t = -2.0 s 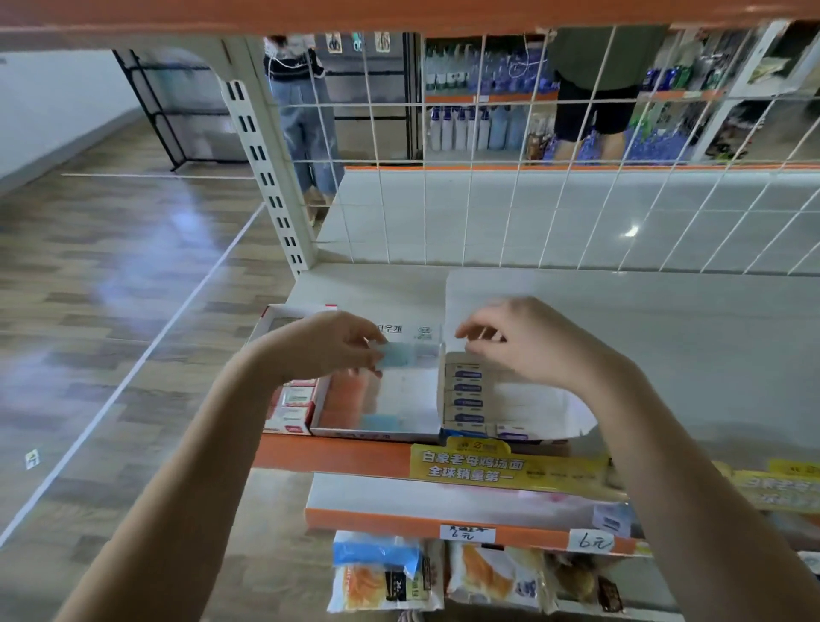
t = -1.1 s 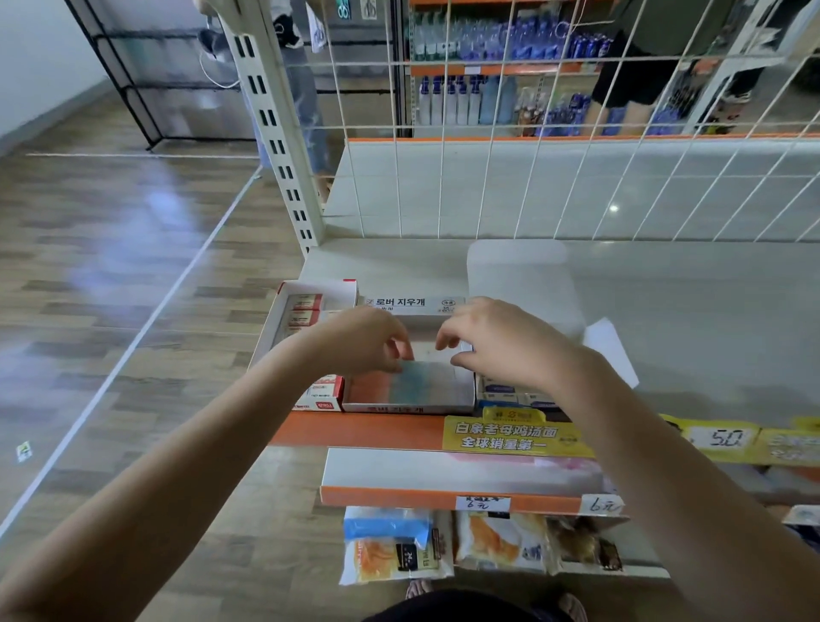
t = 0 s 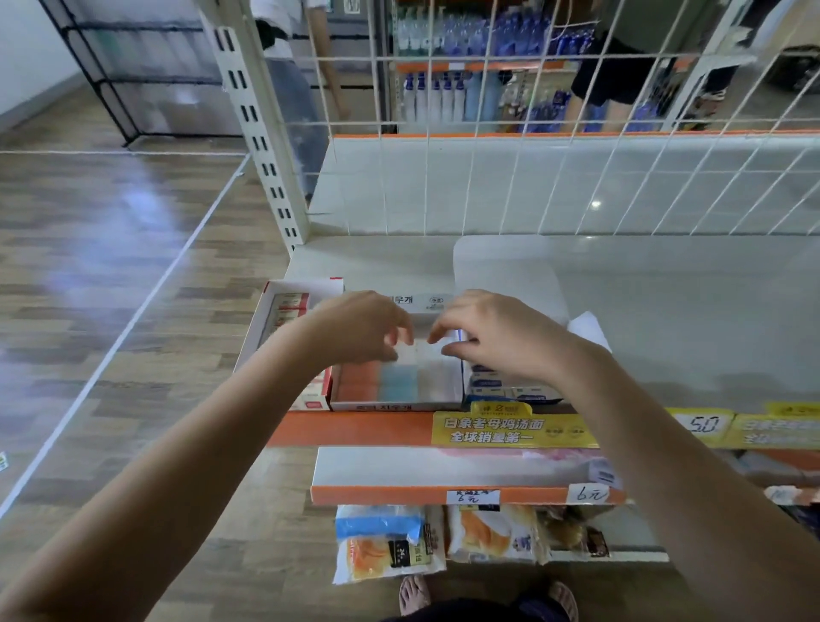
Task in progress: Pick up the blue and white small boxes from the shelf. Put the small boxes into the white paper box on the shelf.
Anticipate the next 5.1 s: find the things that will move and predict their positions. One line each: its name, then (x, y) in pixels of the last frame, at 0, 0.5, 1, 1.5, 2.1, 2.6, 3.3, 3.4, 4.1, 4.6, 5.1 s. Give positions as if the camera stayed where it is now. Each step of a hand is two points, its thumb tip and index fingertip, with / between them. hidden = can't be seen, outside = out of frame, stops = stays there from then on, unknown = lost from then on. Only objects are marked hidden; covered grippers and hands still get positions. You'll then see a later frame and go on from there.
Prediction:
small blue and white box: hidden hidden hidden hidden outside outside outside outside (540, 324) (548, 373) (545, 383)
light blue eraser: hidden hidden hidden hidden outside outside outside outside (591, 321) (596, 352) (599, 362)
left hand: (397, 350)/(415, 338) (723, 268)/(719, 241) outside outside outside outside outside (761, 324)/(785, 297) (524, 326)/(532, 311) (542, 376)/(530, 361) (544, 371)/(555, 360)
right hand: (439, 344)/(428, 334) (733, 282)/(730, 245) outside outside outside outside outside outside (581, 336)/(579, 306) (585, 367)/(591, 337) (586, 375)/(591, 348)

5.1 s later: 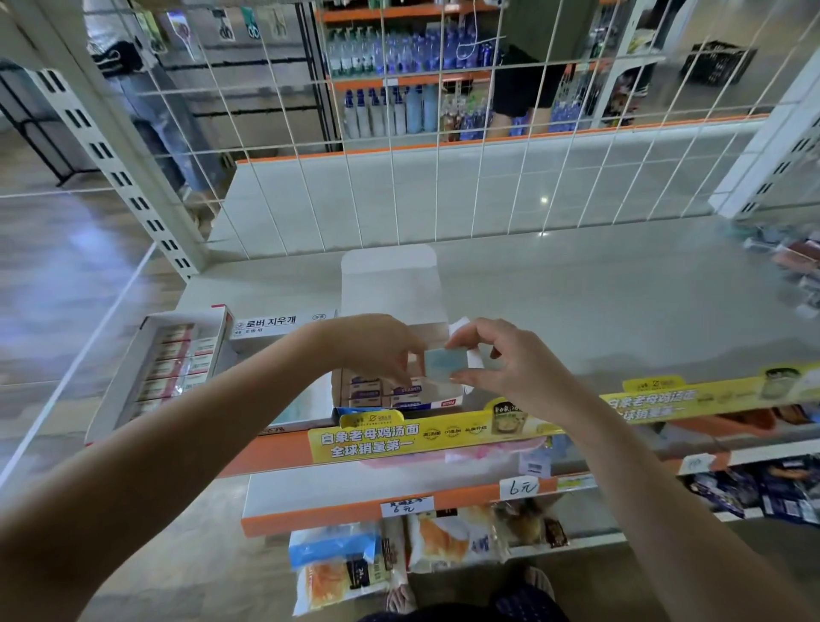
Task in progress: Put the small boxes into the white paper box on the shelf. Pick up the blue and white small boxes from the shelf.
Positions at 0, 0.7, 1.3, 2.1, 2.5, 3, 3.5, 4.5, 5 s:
light blue eraser: (446, 363) (375, 318) (270, 366) (272, 377) (282, 376) stops
small blue and white box: hidden hidden hidden hidden hidden hidden hidden outside (812, 312)
left hand: (418, 376)/(435, 363) (323, 356)/(342, 339) (264, 424)/(268, 412) (250, 424)/(254, 426) (265, 413)/(274, 403) (516, 231)/(505, 220) outside outside (810, 312)/(808, 299)
right hand: (447, 376)/(444, 349) (381, 333)/(375, 302) (271, 370)/(268, 348) (277, 364)/(268, 356) (271, 345)/(270, 344) (522, 251)/(519, 227) outside outside outside

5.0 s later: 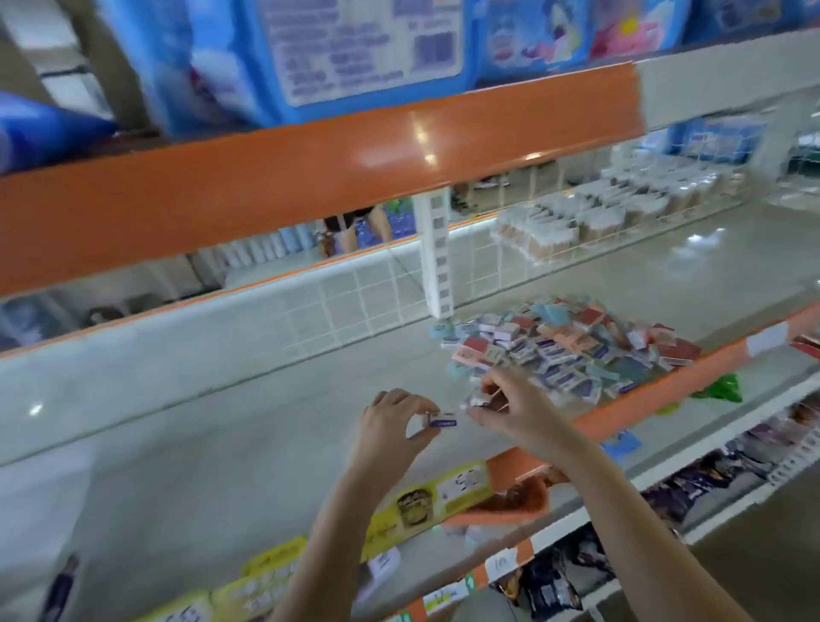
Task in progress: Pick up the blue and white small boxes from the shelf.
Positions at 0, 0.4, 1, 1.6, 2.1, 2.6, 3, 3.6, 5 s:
small blue and white box: (439, 421) (232, 530) outside outside outside outside outside outside outside
small blue and white box: (482, 400) (267, 500) outside outside outside outside stops
left hand: (436, 422)/(436, 408) (228, 539)/(227, 519) outside outside outside outside outside/(5, 574) outside/(6, 570) (64, 477)/(93, 447)
right hand: (462, 409)/(476, 398) (266, 497)/(268, 486) outside outside outside outside (37, 561)/(40, 531) (46, 565)/(41, 544) (92, 490)/(113, 460)

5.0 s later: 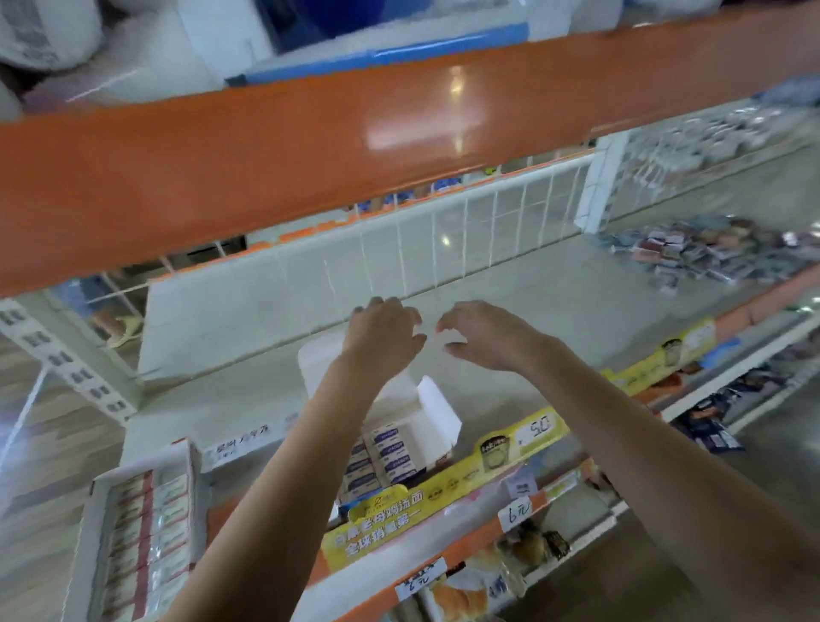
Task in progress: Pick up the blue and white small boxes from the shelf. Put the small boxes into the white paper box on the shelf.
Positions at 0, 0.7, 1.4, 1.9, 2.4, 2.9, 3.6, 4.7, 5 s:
small blue and white box: hidden hidden (672, 277) (679, 278) (646, 287) (547, 321) (353, 422) (330, 422) (366, 404)
small blue and white box: hidden hidden (723, 265) (738, 259) (735, 275) (614, 289) (391, 405) (369, 427) (374, 425)
left hand: (424, 327)/(420, 311) (688, 282)/(671, 261) (672, 277)/(655, 272) (675, 274)/(669, 268) (641, 289)/(646, 276) (544, 326)/(542, 306) (346, 416)/(345, 394) (322, 422)/(323, 400) (359, 395)/(360, 376)
right hand: (442, 339)/(433, 323) (717, 287)/(708, 264) (723, 269)/(721, 259) (725, 267)/(728, 264) (687, 285)/(699, 280) (589, 308)/(586, 292) (381, 409)/(378, 396) (372, 406)/(362, 412) (405, 382)/(392, 363)

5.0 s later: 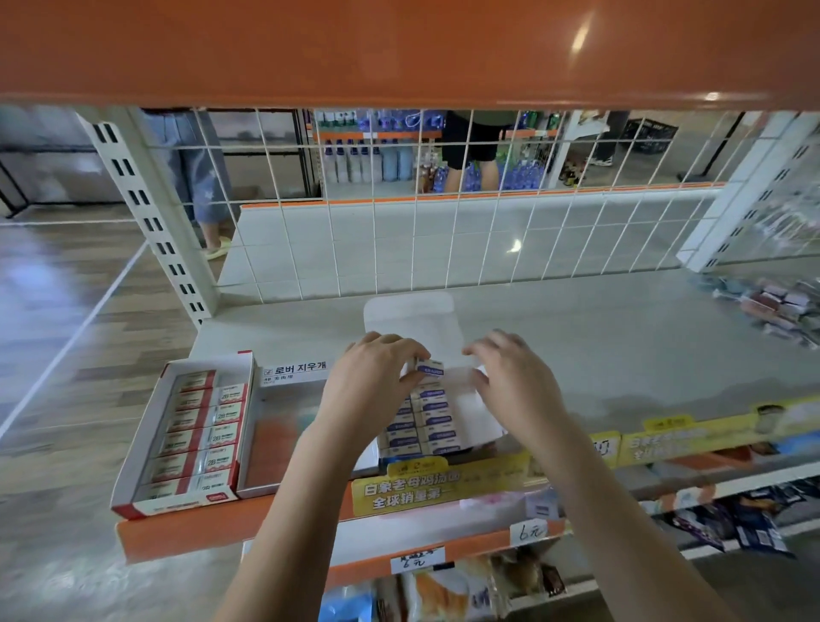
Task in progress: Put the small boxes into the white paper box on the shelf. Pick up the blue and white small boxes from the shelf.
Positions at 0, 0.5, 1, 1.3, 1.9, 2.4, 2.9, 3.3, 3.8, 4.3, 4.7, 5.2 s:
small blue and white box: (429, 369) (464, 386) (467, 387) (466, 400) (483, 413) (483, 435) (483, 437) hidden hidden hidden hidden hidden
left hand: (426, 358)/(430, 341) (454, 371)/(456, 364) (456, 376)/(467, 367) (451, 382)/(457, 375) (475, 413)/(473, 404) (473, 435)/(477, 431) (476, 421)/(480, 428) (484, 432)/(483, 434) (482, 431)/(479, 430) (613, 325)/(601, 294) outside/(817, 337) outside
right hand: (471, 361)/(461, 339) (487, 369)/(481, 347) (488, 370)/(484, 346) (490, 371)/(485, 347) (491, 375)/(489, 354) (494, 373)/(489, 351) (491, 373)/(484, 353) (490, 379)/(480, 358) (487, 378)/(479, 358) (593, 358)/(587, 331) outside outside

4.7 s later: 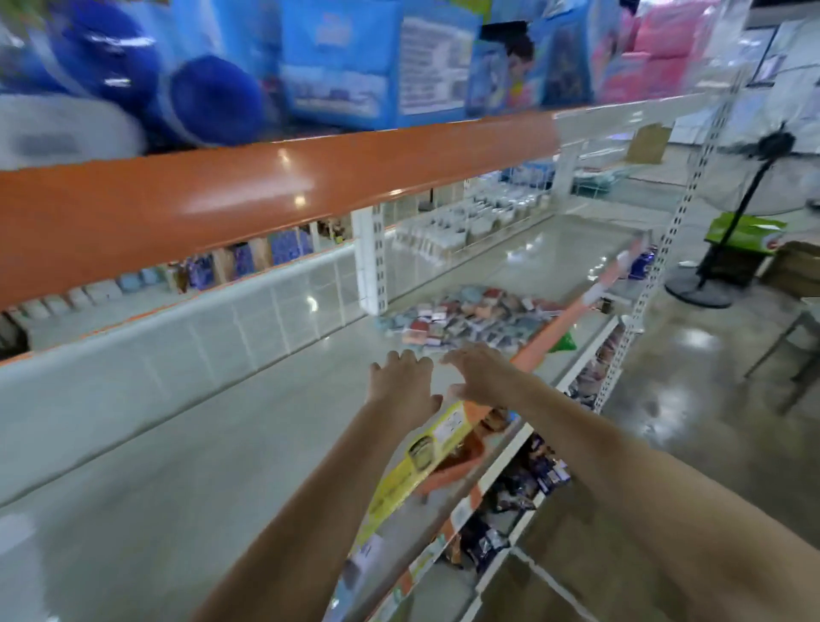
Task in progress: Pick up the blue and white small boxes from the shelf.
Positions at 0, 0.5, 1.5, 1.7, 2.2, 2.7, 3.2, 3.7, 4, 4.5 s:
small blue and white box: hidden hidden hidden (471, 323) (431, 350) (439, 364) (431, 381) (393, 415) (250, 479) outside
small blue and white box: hidden hidden (493, 321) (492, 319) (459, 340) (464, 365) (463, 381) (409, 398) (295, 451) outside
left hand: (440, 393)/(425, 363) (484, 326)/(466, 313) (477, 317)/(479, 317) (473, 327)/(470, 320) (436, 357)/(437, 347) (436, 356)/(433, 362) (438, 392)/(429, 378) (387, 429)/(396, 410) (238, 504)/(240, 475) outside
right hand: (448, 382)/(441, 352) (507, 331)/(493, 316) (494, 325)/(493, 312) (489, 327)/(485, 301) (454, 352)/(450, 324) (465, 376)/(461, 353) (468, 391)/(455, 370) (417, 405)/(401, 392) (306, 458)/(290, 447) outside

